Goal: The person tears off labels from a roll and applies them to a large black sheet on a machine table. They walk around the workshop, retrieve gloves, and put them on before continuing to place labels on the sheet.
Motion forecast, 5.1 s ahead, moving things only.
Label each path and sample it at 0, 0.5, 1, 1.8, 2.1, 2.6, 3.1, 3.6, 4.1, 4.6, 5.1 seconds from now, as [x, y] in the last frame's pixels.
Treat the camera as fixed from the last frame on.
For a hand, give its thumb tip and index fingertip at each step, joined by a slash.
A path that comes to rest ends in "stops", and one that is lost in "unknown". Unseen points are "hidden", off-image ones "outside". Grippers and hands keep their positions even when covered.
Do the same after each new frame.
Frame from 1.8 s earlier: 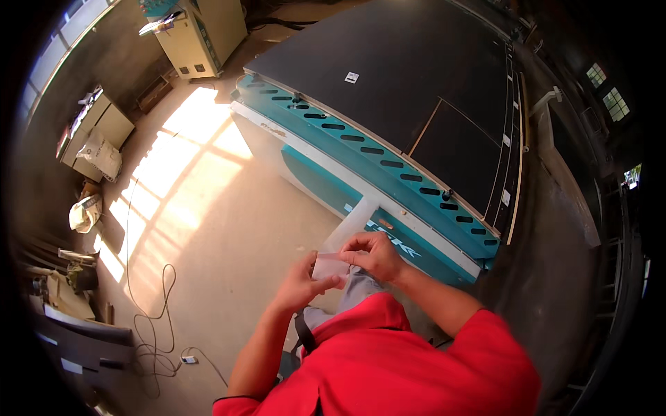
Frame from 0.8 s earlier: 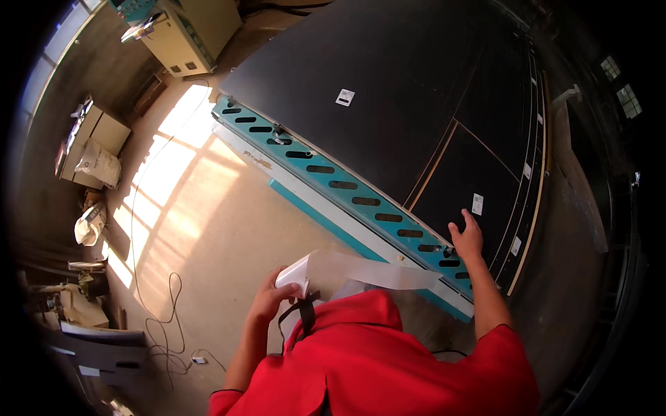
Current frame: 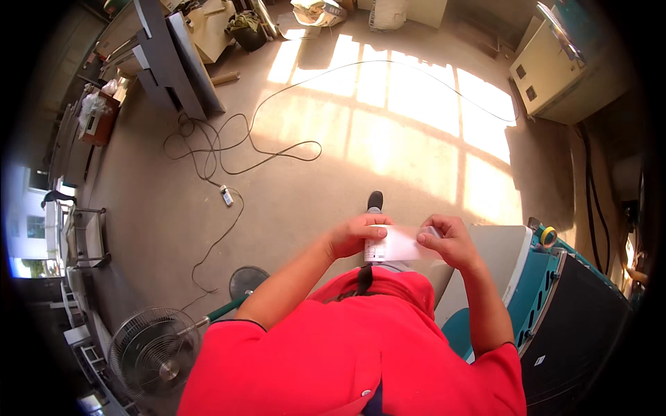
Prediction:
white label roll: [376, 243] [294, 74] [269, 23] outside outside outside outside outside outside outside outside
white backing paper strip: [418, 245] [324, 26] outside outside outside outside outside outside hidden hidden hidden
left hand: [385, 229]/[393, 230] [309, 68]/[315, 72] [280, 20]/[286, 24] outside outside outside outside outside outside outside outside
right hand: [420, 236]/[423, 236] [313, 68]/[316, 71] [305, 7]/[306, 7] outside outside outside outside outside outside outside outside

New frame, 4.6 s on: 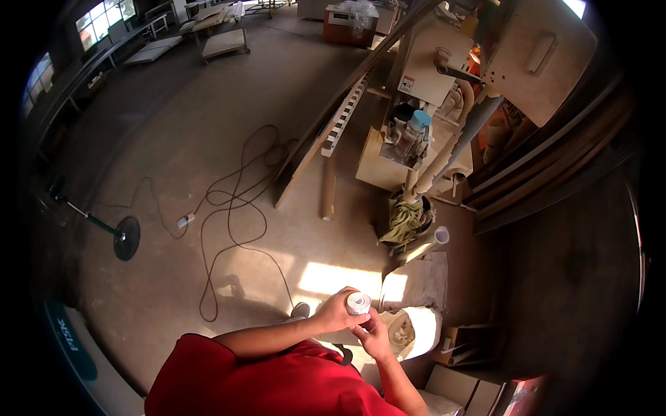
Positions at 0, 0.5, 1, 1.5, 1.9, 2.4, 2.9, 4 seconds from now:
white label roll: [358, 304] [337, 190] [384, 146] [393, 147] [389, 145] [389, 145] [389, 145] hidden
white knit work glove: [406, 146] [406, 146] [406, 146] [407, 146] [425, 127] [407, 95] [294, 156] [124, 348]
white knit work glove: hidden hidden [396, 137] [396, 137] [413, 123] [388, 82] [291, 165] [139, 367]
left hand: [366, 318]/[363, 301] [349, 206]/[343, 196] [390, 164]/[385, 151] [396, 167]/[392, 150] [394, 168]/[391, 148] [393, 112]/[380, 91] [293, 155]/[288, 138] [114, 358]/[121, 360]
right hand: [354, 327]/[360, 309] [440, 133]/[439, 130] [411, 130]/[423, 131] [414, 131]/[422, 134] [432, 119]/[436, 120] [407, 88]/[413, 83] [311, 126]/[302, 125] [107, 351]/[107, 345]

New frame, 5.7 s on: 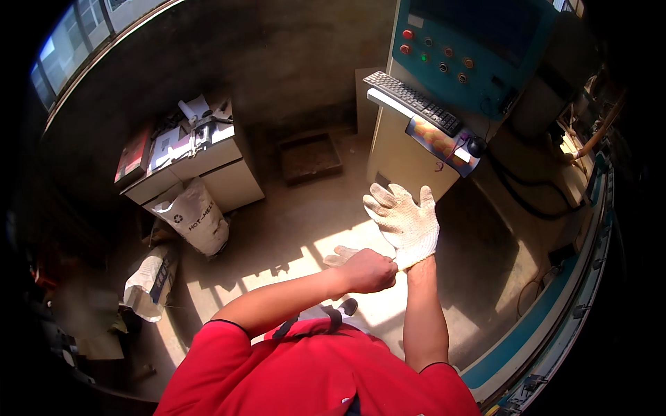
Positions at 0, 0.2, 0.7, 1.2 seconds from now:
white knit work glove: [406, 222] [418, 202] [453, 174] [475, 152]
white knit work glove: [341, 257] [357, 249] [374, 197] [334, 191]
left hand: [392, 279]/[384, 276] [405, 264]/[396, 262] [407, 219]/[401, 218] [345, 180]/[344, 185]
right hand: [425, 193]/[398, 185] [448, 174]/[414, 163] [452, 153]/[455, 150] [469, 140]/[477, 136]

